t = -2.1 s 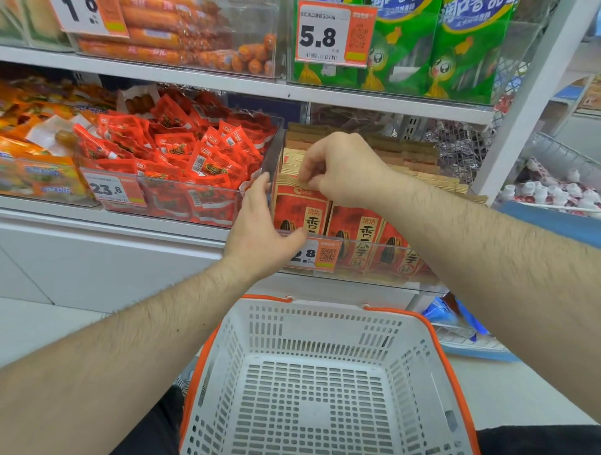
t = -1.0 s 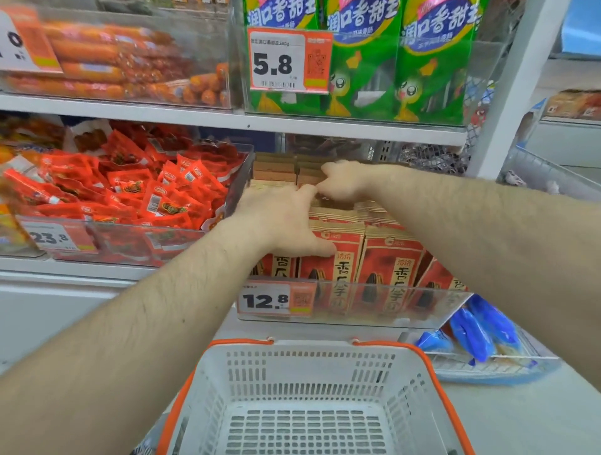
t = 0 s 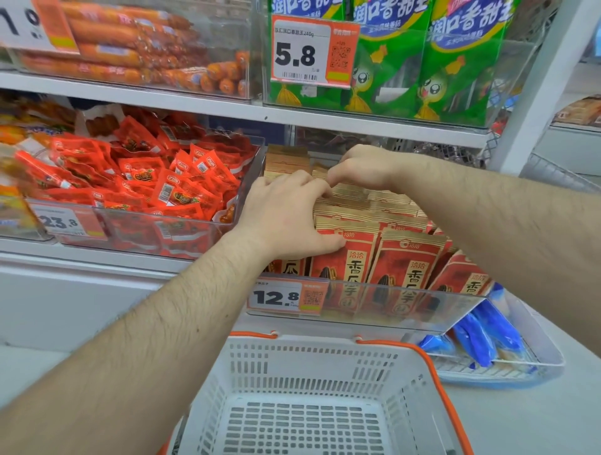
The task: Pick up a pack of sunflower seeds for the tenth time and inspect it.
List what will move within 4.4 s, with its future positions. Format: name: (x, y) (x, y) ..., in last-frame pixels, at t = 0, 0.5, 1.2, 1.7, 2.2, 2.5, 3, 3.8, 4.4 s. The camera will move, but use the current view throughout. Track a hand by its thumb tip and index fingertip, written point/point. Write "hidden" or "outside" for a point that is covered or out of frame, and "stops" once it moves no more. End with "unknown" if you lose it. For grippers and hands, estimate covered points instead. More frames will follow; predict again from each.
red and tan sunflower seed pack: hidden (336, 176) (337, 182) (388, 190) (406, 165) (367, 278) (361, 347) (342, 342) (330, 338)
left hand: (350, 237)/(331, 191) (349, 230)/(331, 196) (340, 204)/(321, 160) (351, 165)/(364, 157) (388, 80)/(400, 78) (356, 197)/(368, 211) (321, 252)/(367, 269) (306, 247)/(345, 269) (293, 248)/(328, 271)
right hand: (319, 183)/(328, 179) (327, 166)/(339, 170) (342, 195)/(354, 204) (399, 214)/(436, 171) (419, 159)/(416, 145) (378, 225)/(371, 236) (380, 263)/(352, 295) (358, 302)/(345, 352) (347, 354)/(350, 386)

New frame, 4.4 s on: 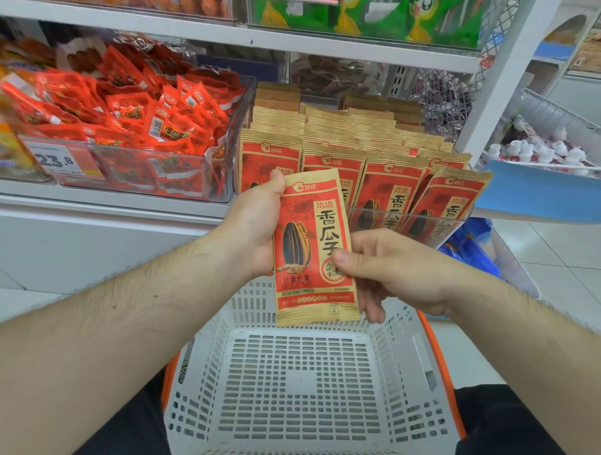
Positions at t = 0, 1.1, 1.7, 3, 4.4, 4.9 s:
red and tan sunflower seed pack: (314, 248) (325, 265) (330, 278) (317, 249) (331, 262) (331, 264)
left hand: (280, 172)/(314, 194) (331, 200)/(355, 234) (346, 206)/(367, 260) (310, 180)/(329, 221) (300, 193)/(335, 215) (303, 194)/(334, 215)
right hand: (325, 252)/(329, 284) (341, 225)/(342, 267) (336, 231)/(338, 256) (328, 301)/(336, 309) (339, 224)/(343, 259) (346, 221)/(344, 265)

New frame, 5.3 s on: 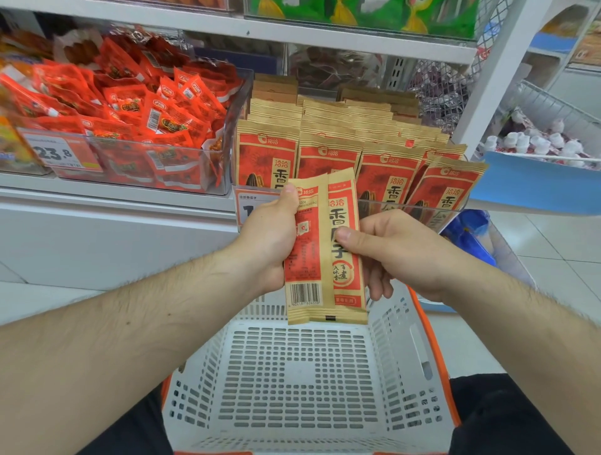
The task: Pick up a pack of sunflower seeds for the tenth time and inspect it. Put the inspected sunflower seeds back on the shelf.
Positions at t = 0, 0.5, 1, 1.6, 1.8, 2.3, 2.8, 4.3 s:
red and tan sunflower seed pack: (324, 248) (320, 247) (316, 244) (327, 260) (327, 264) (324, 249) (321, 248) (360, 182)
left hand: (293, 184)/(321, 206) (285, 190)/(314, 210) (301, 202)/(334, 220) (360, 210)/(352, 219) (326, 213)/(351, 226) (329, 188)/(352, 234) (324, 187)/(336, 229) (332, 176)/(340, 195)
right hand: (332, 232)/(341, 270) (334, 273)/(323, 261) (331, 298)/(318, 259) (347, 219)/(346, 238) (344, 222)/(348, 239) (330, 238)/(337, 264) (324, 271)/(339, 292) (370, 173)/(359, 201)

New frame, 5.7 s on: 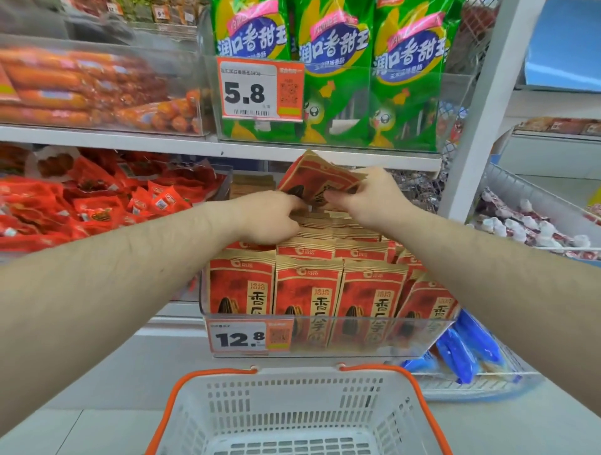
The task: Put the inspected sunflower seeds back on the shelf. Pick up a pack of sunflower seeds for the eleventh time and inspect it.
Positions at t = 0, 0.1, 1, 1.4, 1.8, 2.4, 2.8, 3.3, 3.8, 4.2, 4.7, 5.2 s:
red and tan sunflower seed pack: (317, 184) (314, 186) (290, 189) (294, 190) (294, 187) (294, 189) stops
red and tan sunflower seed pack: hidden hidden hidden hidden hidden hidden hidden (322, 166) (329, 225) (334, 335) (349, 351) (325, 372)
left hand: (294, 222)/(308, 204) (294, 221)/(309, 204) (295, 223)/(306, 209) (294, 225)/(310, 212) (295, 224)/(311, 218) (295, 223)/(308, 219) (290, 219)/(309, 213) (302, 121)/(328, 121) (312, 133)/(346, 151) (305, 253)/(339, 260) (324, 276)/(351, 286) (298, 287)/(329, 299)
right hand: (325, 194)/(334, 201) (320, 196)/(325, 200) (303, 182)/(297, 193) (300, 187)/(311, 190) (319, 187)/(315, 196) (310, 193)/(312, 204) (310, 203)/(316, 207) (340, 158)/(337, 156) (361, 166)/(347, 208) (357, 259)/(353, 311) (365, 309)/(373, 367) (345, 363)/(347, 397)

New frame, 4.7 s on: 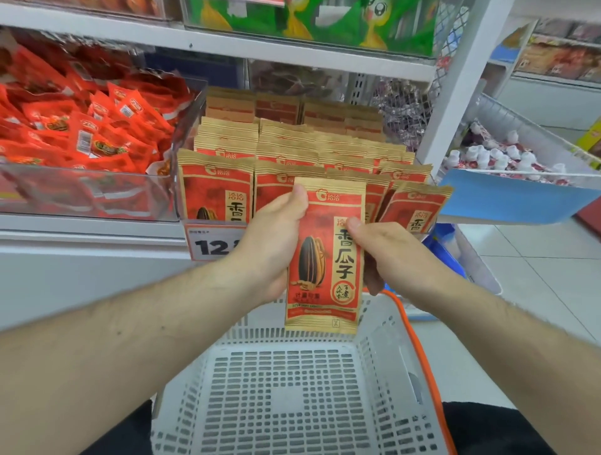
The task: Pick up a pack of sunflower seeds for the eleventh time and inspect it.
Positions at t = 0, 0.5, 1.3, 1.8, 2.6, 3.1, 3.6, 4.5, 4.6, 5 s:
red and tan sunflower seed pack: (326, 255) (302, 270) (297, 271) (298, 269) (315, 311) (314, 303) (308, 293) (302, 291) (307, 288) (316, 284)
left hand: (304, 183)/(331, 196) (277, 191)/(308, 206) (266, 197)/(296, 212) (262, 202)/(296, 222) (343, 249)/(357, 272) (320, 224)/(351, 284) (305, 211)/(336, 273) (289, 211)/(332, 242) (282, 209)/(332, 236) (282, 213)/(321, 237)
right hand: (344, 216)/(348, 269) (321, 256)/(322, 292) (317, 301)/(309, 310) (315, 327)/(302, 300) (331, 250)/(327, 274) (323, 264)/(328, 294) (308, 309)/(319, 337) (321, 305)/(328, 323) (322, 300)/(319, 307) (313, 298)/(318, 290)

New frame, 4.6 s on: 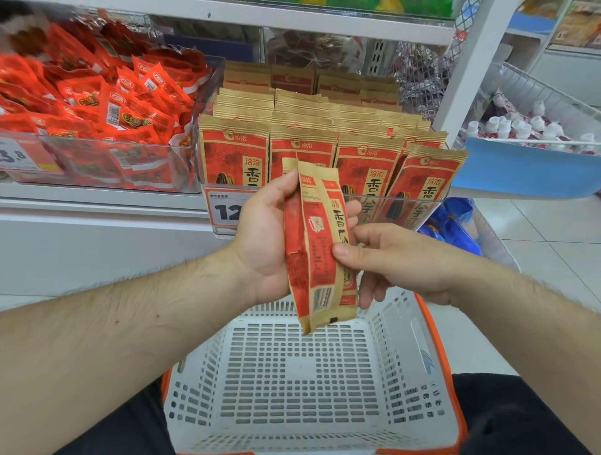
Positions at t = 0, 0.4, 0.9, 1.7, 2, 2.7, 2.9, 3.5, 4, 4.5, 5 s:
red and tan sunflower seed pack: (319, 246) (327, 243) (331, 253) (318, 251) (317, 248) (319, 253) (326, 265) (330, 269) (322, 250) (318, 238) (309, 236)
left hand: (296, 170)/(344, 198) (296, 175)/(333, 200) (302, 187)/(333, 207) (286, 191)/(313, 209) (284, 188)/(311, 207) (315, 198)/(349, 236) (347, 211)/(363, 224) (343, 207)/(366, 257) (325, 187)/(342, 233) (312, 176)/(329, 217) (307, 177)/(328, 209)
right hand: (332, 253)/(331, 266) (324, 255)/(330, 249) (354, 200)/(347, 245) (337, 259)/(339, 279) (340, 296)/(329, 271) (340, 220)/(338, 260) (353, 221)/(346, 237) (348, 221)/(347, 239) (328, 254)/(347, 273) (326, 294)/(336, 309) (335, 309)/(335, 292)

